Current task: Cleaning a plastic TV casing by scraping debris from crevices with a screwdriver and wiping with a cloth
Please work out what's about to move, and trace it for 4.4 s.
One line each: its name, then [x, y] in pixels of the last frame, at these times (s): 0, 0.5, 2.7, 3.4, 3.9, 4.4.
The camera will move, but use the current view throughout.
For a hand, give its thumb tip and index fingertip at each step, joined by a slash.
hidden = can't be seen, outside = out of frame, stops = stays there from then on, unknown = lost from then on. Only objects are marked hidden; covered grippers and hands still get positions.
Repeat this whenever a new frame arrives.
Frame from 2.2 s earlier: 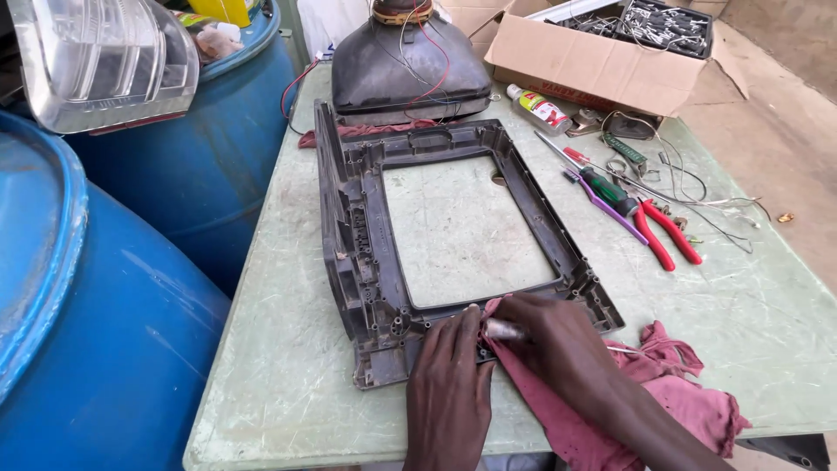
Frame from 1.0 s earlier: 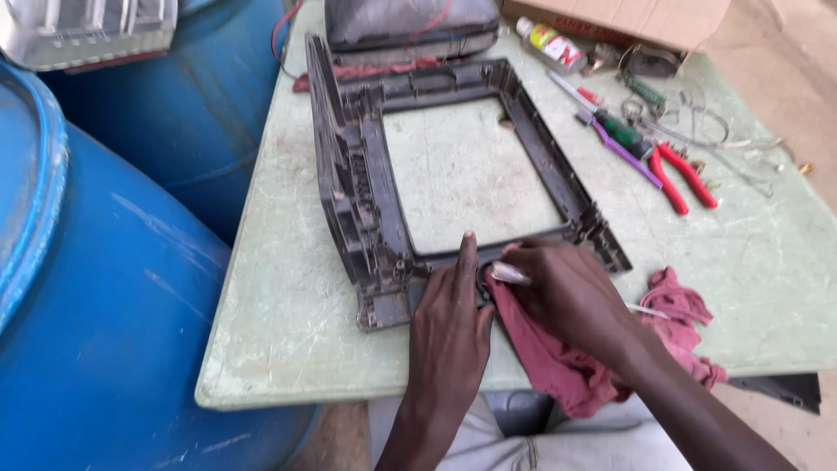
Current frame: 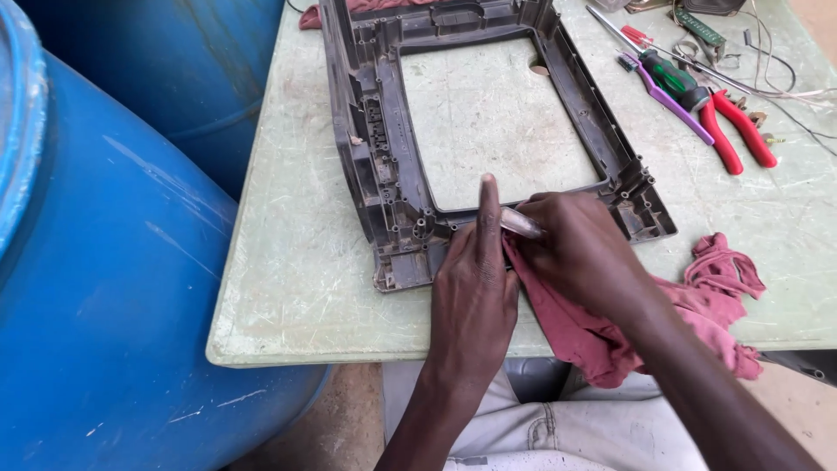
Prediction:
pink cleaning cloth: [615, 327] [618, 314] [552, 307] [528, 323] [550, 294] [543, 327]
clear-handled screwdriver: [523, 225] [604, 229] [614, 258] [518, 276] [520, 283] [568, 303]
left hand: [516, 276]/[486, 179] [524, 280]/[479, 181] [510, 302]/[497, 265] [501, 310]/[474, 236] [507, 304]/[486, 237] [505, 309]/[466, 226]
right hand: [521, 239]/[530, 256] [570, 257]/[554, 268] [753, 260]/[747, 258] [568, 322]/[593, 353] [518, 362]/[542, 377] [570, 304]/[546, 307]

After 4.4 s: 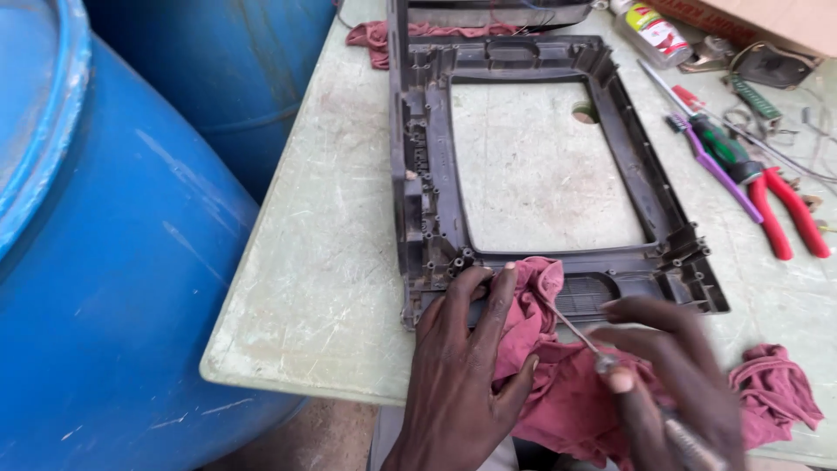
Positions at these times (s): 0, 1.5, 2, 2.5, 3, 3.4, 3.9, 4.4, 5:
black plastic TV casing: [539, 178] [554, 177] [558, 173] [563, 171] [562, 175] [567, 180] [564, 182] [564, 175] [547, 177]
pink cleaning cloth: [575, 386] [569, 390] [572, 376] [570, 377] [567, 386] [574, 393] [573, 392] [611, 393] [553, 379]
clear-handled screwdriver: [608, 366] [616, 390] [649, 377] [605, 368] [606, 368] [638, 378] [624, 381] [682, 395] [555, 332]
left hand: [533, 357]/[508, 265] [523, 365]/[531, 333] [498, 341]/[503, 303] [527, 358]/[511, 317] [518, 354]/[513, 324] [508, 355]/[519, 340] [526, 353]/[531, 349] [552, 387]/[581, 394] [509, 352]/[509, 313]
right hand: [612, 370]/[581, 365] [594, 370]/[563, 346] [674, 391]/[621, 369] [605, 370]/[568, 354] [610, 362]/[563, 360] [632, 373]/[586, 387] [643, 378]/[605, 389] [651, 368]/[612, 345] [525, 325]/[525, 307]

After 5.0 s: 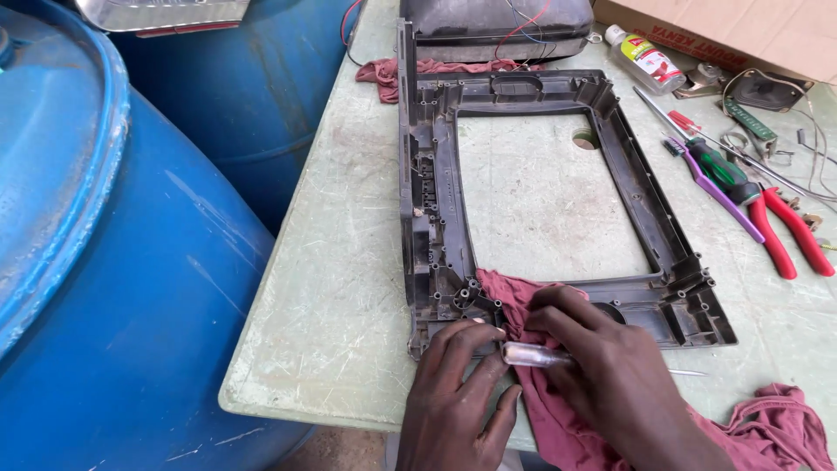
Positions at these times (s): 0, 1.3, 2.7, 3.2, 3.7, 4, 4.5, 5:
pink cleaning cloth: [562, 406] [627, 439] [634, 427] [669, 431] [599, 411] [634, 417] [617, 418] [589, 407]
clear-handled screwdriver: [562, 358] [555, 351] [601, 356] [710, 371] [656, 384] [786, 358] [680, 361] [658, 388]
left hand: [518, 379]/[518, 341] [500, 352]/[495, 354] [501, 353]/[498, 354] [502, 364]/[513, 351] [534, 371]/[542, 339] [538, 350]/[550, 333] [534, 373]/[554, 350] [556, 390]/[551, 371]
right hand: [533, 351]/[532, 334] [559, 359]/[517, 338] [606, 374]/[551, 336] [685, 377]/[646, 375] [626, 388]/[595, 322] outside/[794, 314] [653, 373]/[653, 366] [611, 382]/[606, 371]

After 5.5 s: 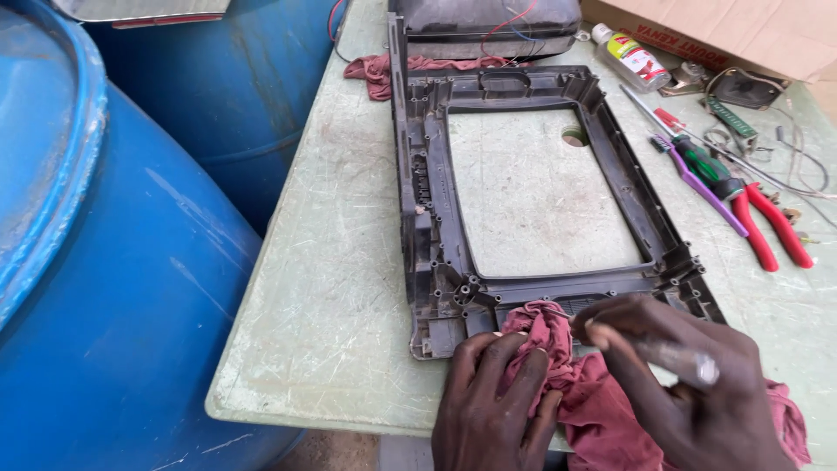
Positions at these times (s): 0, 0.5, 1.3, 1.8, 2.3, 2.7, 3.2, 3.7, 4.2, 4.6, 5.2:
pink cleaning cloth: [588, 399] [595, 401] [606, 399] [585, 398] [593, 406] [584, 410] [576, 410] [587, 415] [633, 410] [623, 408] [644, 415]
clear-handled screwdriver: [647, 351] [648, 341] [683, 361] [652, 375] [675, 388] [669, 395] [662, 380] [694, 391] [558, 374] [537, 373] [549, 371]
left hand: [556, 385]/[546, 352] [559, 385]/[542, 350] [565, 365]/[553, 318] [507, 352]/[519, 337] [527, 349]/[531, 266] [536, 353]/[526, 263] [532, 359]/[539, 336] [532, 358]/[539, 334] [540, 360]/[540, 309] [531, 359]/[529, 327] [530, 374]/[531, 315]
right hand: [601, 336]/[590, 339] [596, 327]/[594, 346] [718, 353]/[672, 366] [716, 406]/[666, 384] [667, 383]/[631, 380] [633, 368]/[617, 392] [623, 356]/[612, 377] [650, 365]/[620, 375] [575, 438]/[544, 410] [527, 402]/[519, 415] [548, 414]/[532, 408]

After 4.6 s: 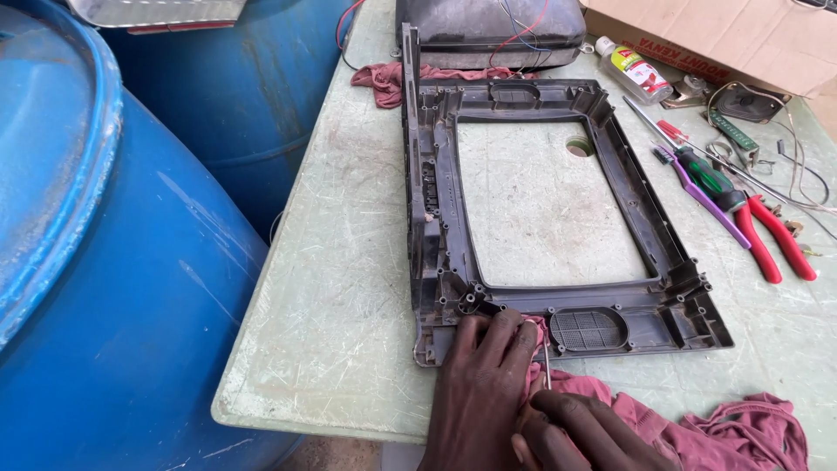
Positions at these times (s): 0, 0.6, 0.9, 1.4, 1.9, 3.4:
black plastic TV casing: [549, 217] [556, 218] [553, 217] [554, 218] [556, 216] [570, 212]
pink cleaning cloth: [634, 419] [654, 427] [558, 409] [709, 447] [587, 411] [580, 430]
clear-handled screwdriver: [548, 382] [559, 380] [575, 373] [562, 365] [605, 400] [620, 407]
left hand: [541, 369]/[540, 336] [540, 383]/[540, 324] [541, 383]/[549, 328] [545, 384]/[542, 330] [541, 369]/[542, 344] [500, 391]/[526, 388]
right hand: [537, 411]/[530, 424] [559, 424]/[542, 418] [586, 418]/[573, 421] [553, 402]/[544, 411] [638, 460]/[595, 435] [660, 438]/[623, 433]

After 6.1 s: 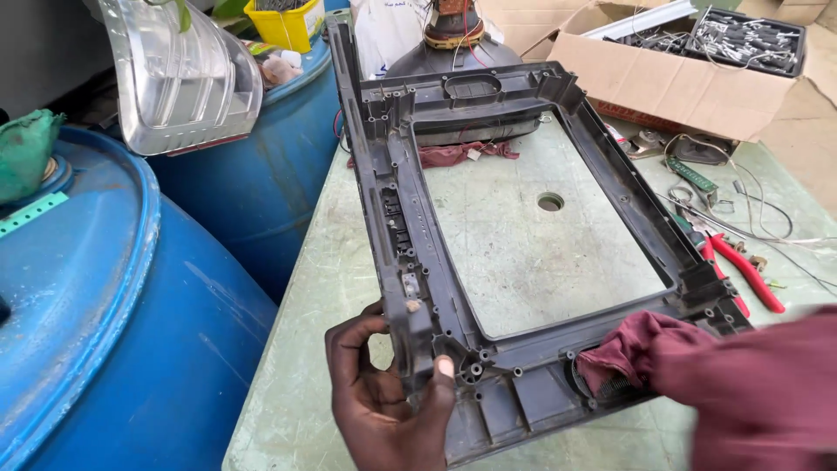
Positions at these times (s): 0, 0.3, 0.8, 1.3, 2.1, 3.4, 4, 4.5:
black plastic TV casing: [530, 242] [513, 265] [512, 289] stops
pink cleaning cloth: hidden [687, 376] [618, 429] [514, 417] [254, 440] outside [446, 449] [456, 444]
clear-handled screwdriver: hidden [824, 349] [710, 407] [702, 427] [688, 465] [521, 414] [633, 414] outside
left hand: [449, 358]/[393, 327] [469, 378]/[416, 342] [449, 378]/[413, 359] [465, 456]/[459, 401] [235, 393]/[201, 437] [427, 453]/[464, 427] [388, 425]/[406, 395] [388, 408]/[395, 390]

